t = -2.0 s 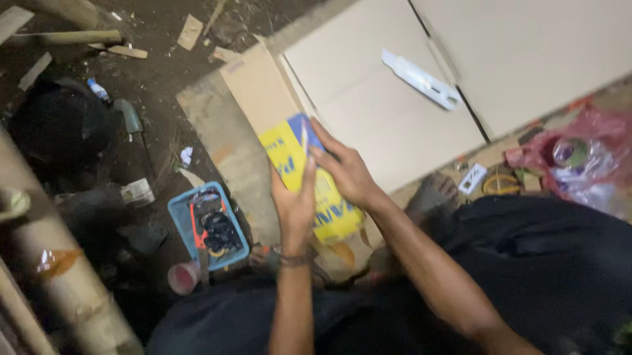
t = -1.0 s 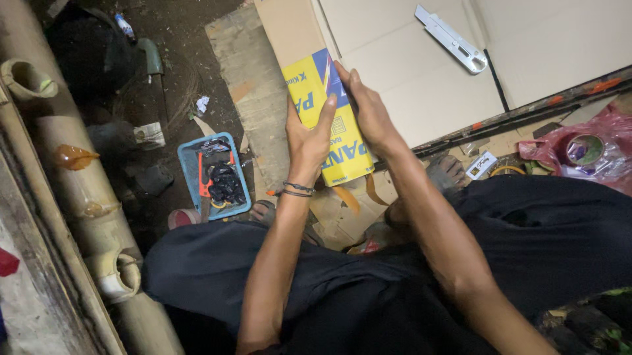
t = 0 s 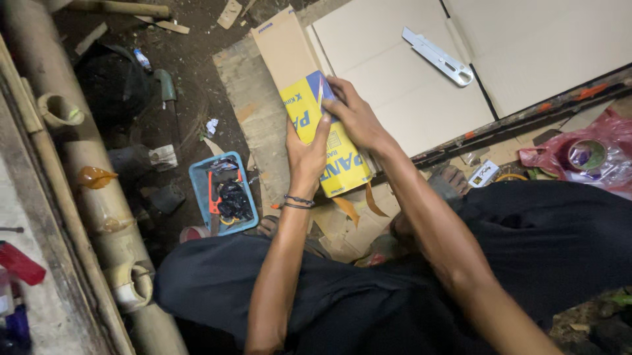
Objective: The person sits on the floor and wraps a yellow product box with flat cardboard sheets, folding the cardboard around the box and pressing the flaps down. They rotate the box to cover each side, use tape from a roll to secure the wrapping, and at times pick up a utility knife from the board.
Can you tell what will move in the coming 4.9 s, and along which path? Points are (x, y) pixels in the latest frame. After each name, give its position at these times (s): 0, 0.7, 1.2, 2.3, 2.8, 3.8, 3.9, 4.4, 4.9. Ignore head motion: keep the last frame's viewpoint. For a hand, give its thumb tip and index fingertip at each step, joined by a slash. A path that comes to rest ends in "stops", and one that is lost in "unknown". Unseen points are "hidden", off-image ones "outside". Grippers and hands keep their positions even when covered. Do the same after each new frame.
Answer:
silver utility knife: (437, 57) (437, 57) (437, 57) (360, 116) (352, 116) (363, 110) (369, 108) (374, 140) (369, 165)
left hand: (326, 118)/(312, 106) (349, 123)/(279, 100) (361, 137)/(283, 89) (340, 122)/(286, 87) (342, 119)/(301, 99) (345, 115)/(295, 95) (345, 116)/(295, 96) (344, 115)/(293, 93) (343, 116)/(289, 95)
right hand: (326, 104)/(331, 79) (303, 68)/(310, 56) (313, 64)/(320, 57) (353, 114)/(351, 107) (344, 128)/(342, 118) (383, 102)/(355, 108) (389, 100)/(362, 104) (385, 131)/(354, 141) (354, 174)/(355, 184)

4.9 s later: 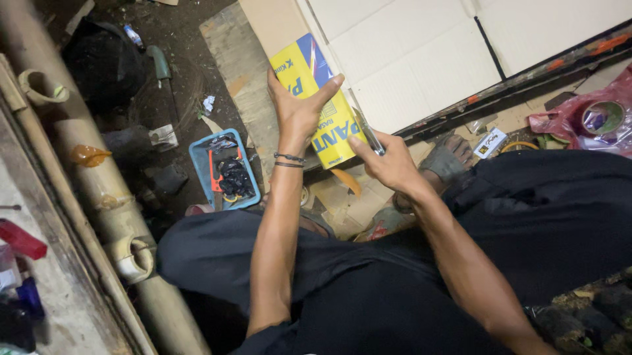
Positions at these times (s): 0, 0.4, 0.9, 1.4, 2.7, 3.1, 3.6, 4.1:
silver utility knife: (368, 134) (370, 134) (382, 123) (313, 14) hidden outside outside hidden
left hand: (337, 79)/(281, 60) (359, 118)/(282, 89) (355, 115)/(283, 91) (354, 114)/(281, 95) (355, 113)/(280, 96) stops
right hand: (351, 141)/(353, 153) (354, 143)/(359, 155) (387, 117)/(360, 121) (314, 15)/(303, 24) (302, 1)/(305, 24) outside/(291, 23) outside/(292, 12) (300, 4)/(305, 25)

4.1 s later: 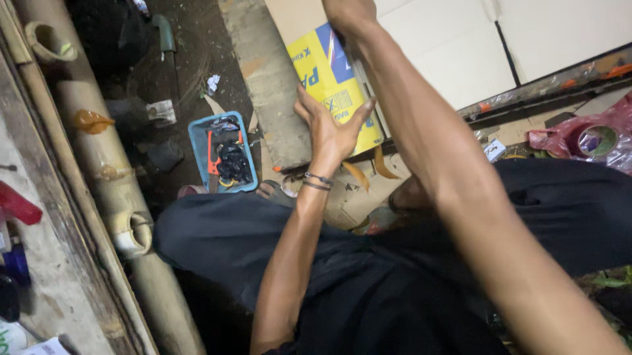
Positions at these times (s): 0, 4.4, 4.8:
left hand: (371, 106)/(296, 88) (369, 105)/(317, 51) (370, 107)/(318, 53)
right hand: outside/(325, 15) (336, 20)/(341, 23) (348, 38)/(350, 36)

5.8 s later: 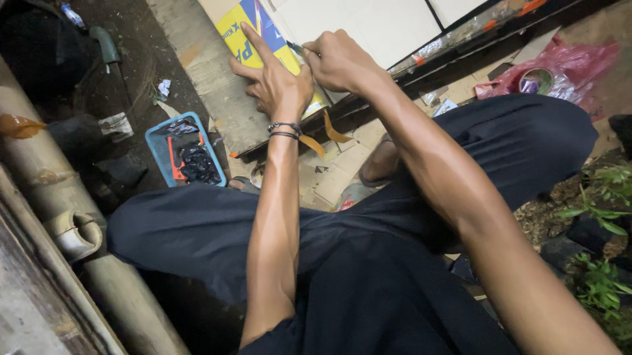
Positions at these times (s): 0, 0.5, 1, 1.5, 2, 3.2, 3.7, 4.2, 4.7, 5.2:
yellow printed cardboard box: (259, 33) (259, 34) (262, 41) (261, 45) (257, 36) (251, 25) (254, 28) outside outside outside
silver utility knife: (300, 51) (316, 77) (326, 99) (330, 108) (369, 108) outside stops
left hand: (302, 69)/(238, 23) (303, 67)/(239, 24) (301, 67)/(237, 25) (303, 68)/(237, 25) (303, 68)/(238, 22) (305, 75)/(219, 41) (250, 69)/(248, 57) (304, 38)/(286, 19) (305, 14)/(271, 4) (295, 3)/outside
right hand: (307, 52)/(302, 49) (322, 78)/(315, 73) (335, 103)/(334, 105) (340, 122)/(332, 112) (377, 122)/(379, 124) (257, 21)/(263, 7) (264, 15)/(266, 12) (322, 3)/outside outside outside

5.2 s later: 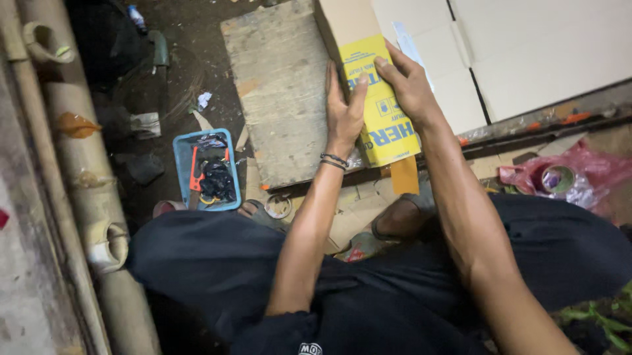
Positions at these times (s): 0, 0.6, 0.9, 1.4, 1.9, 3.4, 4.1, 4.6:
yellow printed cardboard box: (367, 71) (371, 71) (374, 63) (372, 59) (367, 60) stops
left hand: (366, 76)/(340, 55) (360, 136)/(349, 124) (388, 105)/(370, 103) (398, 83)/(346, 93) (374, 69)/(369, 66) (352, 29)/(354, 40) (355, 26)/(357, 34) (351, 31)/(334, 45)
right hand: (378, 63)/(377, 41) (387, 61)/(380, 45) (395, 53)/(383, 43) (396, 54)/(385, 39) (387, 58)/(379, 37) (370, 37)/(358, 24) (381, 36)/(364, 24) (375, 40)/(363, 24)

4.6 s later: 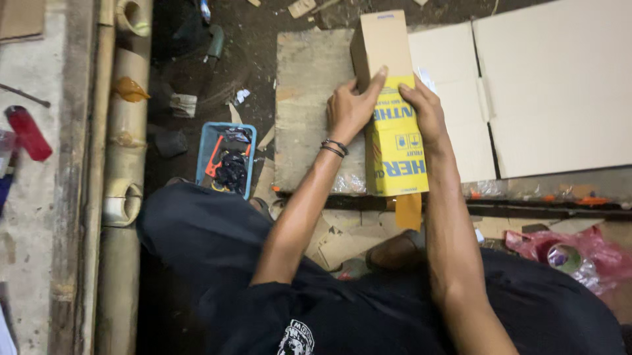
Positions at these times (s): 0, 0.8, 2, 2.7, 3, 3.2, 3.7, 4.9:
yellow printed cardboard box: (391, 102) (390, 103) (337, 113) (335, 113) (335, 114) (334, 115) (336, 117) (332, 119)
silver utility knife: (426, 80) (426, 80) (376, 117) (357, 55) (352, 57) (351, 60) (355, 125) (461, 115)
left hand: (384, 77)/(366, 84) (392, 169)/(373, 150) (338, 92)/(335, 91) (333, 93)/(331, 92) (333, 93)/(332, 93) (332, 92)/(330, 91) (331, 97)/(331, 95) (329, 95)/(329, 96)
right hand: (404, 90)/(396, 72) (404, 89)/(396, 71) (382, 106)/(396, 105) (369, 84)/(375, 65) (369, 83)/(368, 51) (366, 85)/(365, 57) (367, 143)/(370, 114) (464, 137)/(473, 137)

